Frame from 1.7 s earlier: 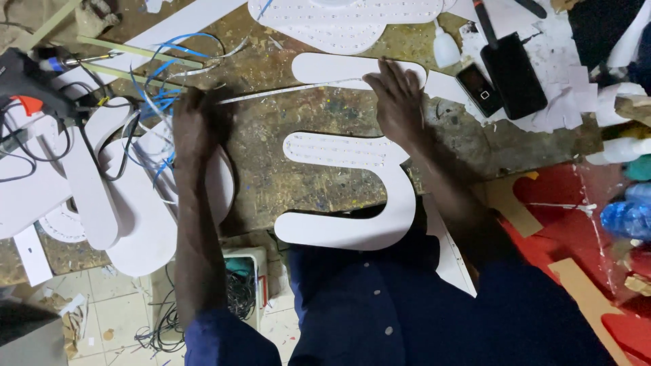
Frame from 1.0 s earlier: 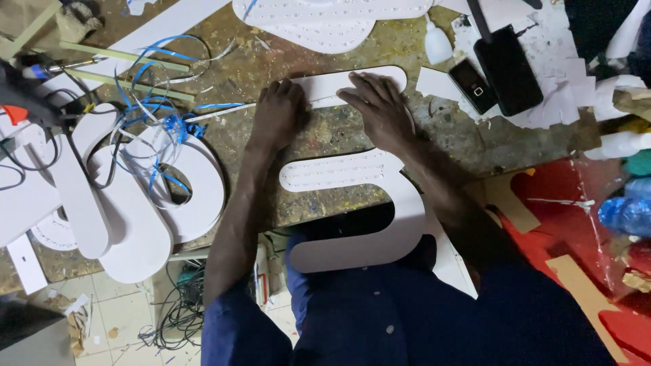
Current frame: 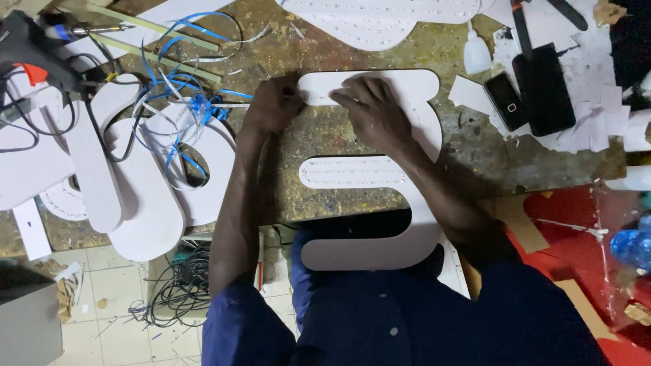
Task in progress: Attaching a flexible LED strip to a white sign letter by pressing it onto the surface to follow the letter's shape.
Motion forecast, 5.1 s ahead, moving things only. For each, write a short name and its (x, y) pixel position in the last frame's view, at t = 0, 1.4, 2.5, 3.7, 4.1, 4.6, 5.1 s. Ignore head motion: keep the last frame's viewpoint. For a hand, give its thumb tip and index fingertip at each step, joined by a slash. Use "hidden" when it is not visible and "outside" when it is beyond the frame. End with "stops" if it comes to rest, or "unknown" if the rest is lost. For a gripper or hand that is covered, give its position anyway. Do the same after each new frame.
white sign letter m: (376, 172) (402, 164) (398, 164) (401, 165) (414, 158) (435, 153) (443, 154)
white flexible LED strip: (305, 99) (296, 143) (303, 145) (299, 135) (302, 126) (319, 172) (317, 197)
left hand: (306, 94)/(305, 95) (304, 147)/(299, 142) (300, 143)/(301, 131) (300, 132)/(305, 128) (301, 133)/(312, 105) (328, 177)/(332, 144) (326, 199)/(320, 166)
right hand: (353, 113)/(337, 101) (324, 138)/(314, 131) (325, 145)/(314, 145) (324, 148)/(305, 144) (359, 144)/(364, 108) (375, 128)/(385, 112) (346, 141)/(365, 114)

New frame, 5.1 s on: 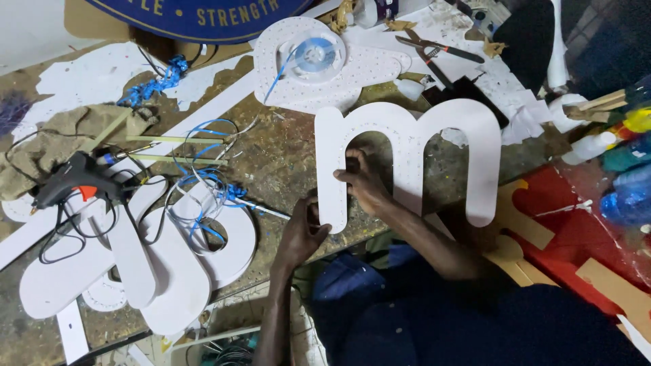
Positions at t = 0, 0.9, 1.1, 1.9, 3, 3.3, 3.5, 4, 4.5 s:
white sign letter m: (408, 163) (328, 122) (335, 122) (330, 120) (319, 115) (318, 116) (316, 114) (308, 114) (295, 133)
white flexible LED strip: (319, 226) (346, 202) (349, 203) (349, 198) (346, 200) (346, 201) (346, 201) (340, 199) (353, 200)
left hand: (327, 226)/(316, 200) (352, 209)/(345, 208) (345, 209)/(343, 208) (356, 221)/(346, 203) (339, 198)/(336, 200) (342, 199)/(338, 201) (343, 201)/(339, 200) (340, 197)/(338, 197) (352, 203)/(346, 198)
right hand: (330, 172)/(341, 153) (347, 182)/(338, 185) (355, 190)/(348, 194) (356, 188)/(349, 190) (352, 196)/(353, 195) (352, 197)/(351, 197) (352, 198)/(354, 199) (337, 200)/(343, 195) (353, 203)/(355, 196)

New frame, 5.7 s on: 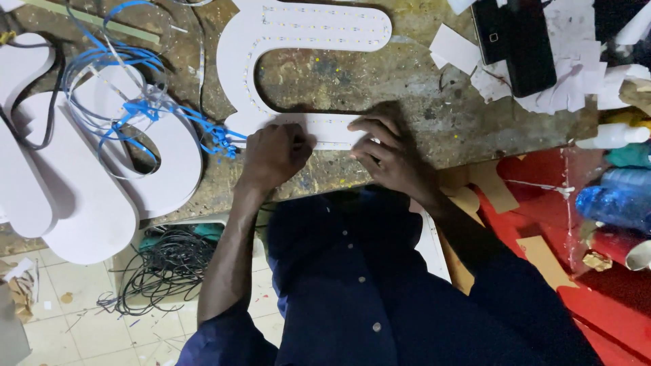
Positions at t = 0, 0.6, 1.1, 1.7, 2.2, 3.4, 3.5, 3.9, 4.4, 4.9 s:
white sign letter m: (305, 25) (308, 28) (305, 30) (304, 27) (370, 13) (358, 26) stops
white flexible LED strip: (328, 144) (321, 145) (291, 143) (277, 144) (281, 117) (293, 135) (296, 140) (295, 138) (298, 133) (300, 120)
tangle of blue backing tape: (198, 127) (198, 127) (198, 127) (198, 127) (118, 115) (108, 135) stops
left hand: (310, 147)/(303, 144) (308, 152)/(298, 150) (259, 138)/(250, 141) (261, 149)/(256, 144) (111, 96)/(60, 66) (279, 134)/(283, 126) (282, 139)/(287, 135) (287, 130)/(293, 127) (296, 122)/(306, 124) (294, 107)/(301, 101)
right hand: (350, 151)/(355, 154) (348, 151)/(338, 148) (351, 155)/(327, 152) (301, 151)/(289, 141) (352, 136)/(340, 123) (336, 146)/(310, 147) (338, 148)/(314, 150) (334, 156)/(309, 151) (330, 159)/(298, 147) (325, 161)/(302, 150)

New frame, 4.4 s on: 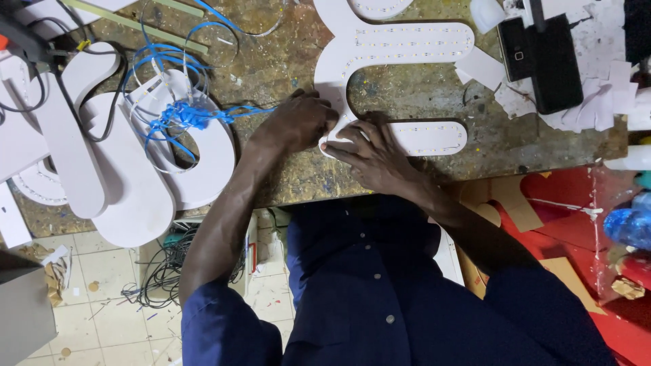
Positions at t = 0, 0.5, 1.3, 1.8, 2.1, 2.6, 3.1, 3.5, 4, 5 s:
white flexible LED strip: (327, 137) (328, 126) (339, 122) (321, 140) (315, 144) (324, 134) (320, 145) (324, 137) (325, 132) (345, 116)
left hand: (325, 127)/(334, 129) (324, 113)/(331, 108) (339, 119)/(344, 120) (313, 142)/(313, 139) (309, 139)/(302, 131) (326, 127)/(327, 123) (323, 145)/(316, 135) (324, 140)/(322, 128) (324, 134)/(331, 112) (333, 123)/(369, 90)
right hand: (354, 163)/(326, 150) (350, 165)/(329, 153) (351, 161)/(330, 152) (357, 159)/(338, 155) (352, 159)/(328, 151) (349, 162)/(326, 155) (341, 154)/(332, 151) (328, 151)/(328, 150) (327, 152)/(326, 152) (326, 151)/(350, 116)

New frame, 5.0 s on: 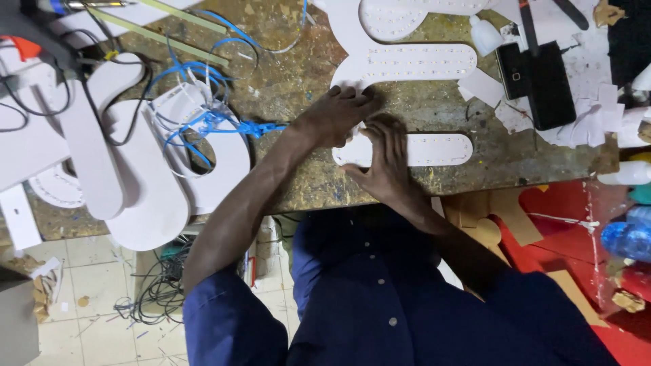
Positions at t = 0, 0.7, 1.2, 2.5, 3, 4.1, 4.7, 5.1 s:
white sign letter m: (399, 63) (363, 71) (353, 75) (352, 75) (351, 76) (351, 79) (345, 81) (346, 82)
white flexible LED strip: (356, 130) (370, 152) (362, 161) (344, 158) (320, 150) (333, 161) (319, 155) (316, 145)
tangle of blue backing tape: (222, 123) (222, 123) (222, 123) (222, 123) (174, 95) (184, 111) stops
left hand: (343, 137)/(378, 107) (368, 150)/(373, 146) (370, 156)/(355, 154) (331, 158)/(337, 156) (229, 112)/(237, 68) (321, 160)/(318, 158) (302, 147)/(305, 142) (304, 138)/(304, 132)
right hand: (338, 163)/(362, 130) (377, 181)/(374, 163) (356, 167)/(369, 163) (365, 170)/(363, 169) (365, 168)/(361, 164) (368, 174)/(348, 169) (349, 174)/(332, 161) (350, 173)/(326, 158)

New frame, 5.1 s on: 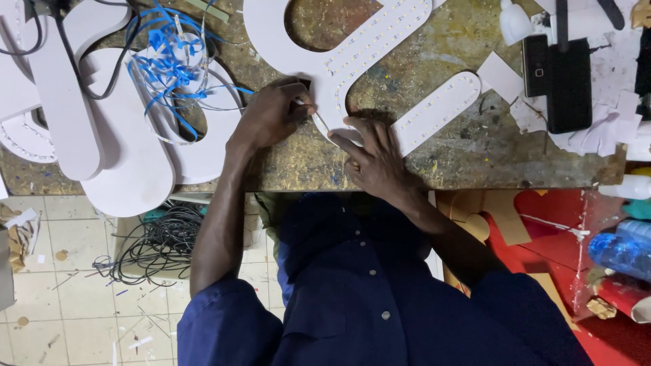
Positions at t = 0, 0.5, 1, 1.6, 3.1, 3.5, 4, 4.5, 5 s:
white flexible LED strip: (320, 121) (315, 115) (349, 145) (347, 133) (343, 117) (339, 113) (339, 114) (340, 119) (341, 119)
left hand: (308, 111)/(309, 105) (312, 112)/(310, 106) (330, 141)/(339, 131) (331, 123)/(330, 121) (334, 109)/(338, 104) (330, 114)/(329, 114) (329, 111)/(329, 110) (331, 118)/(333, 116) (330, 117)/(332, 115)
right hand: (353, 155)/(330, 136) (344, 156)/(326, 137) (388, 159)/(372, 158) (372, 157)/(363, 145) (357, 142)/(349, 129) (352, 134)/(344, 115) (333, 119)/(339, 111) (339, 116)/(340, 115) (351, 128)/(347, 124)

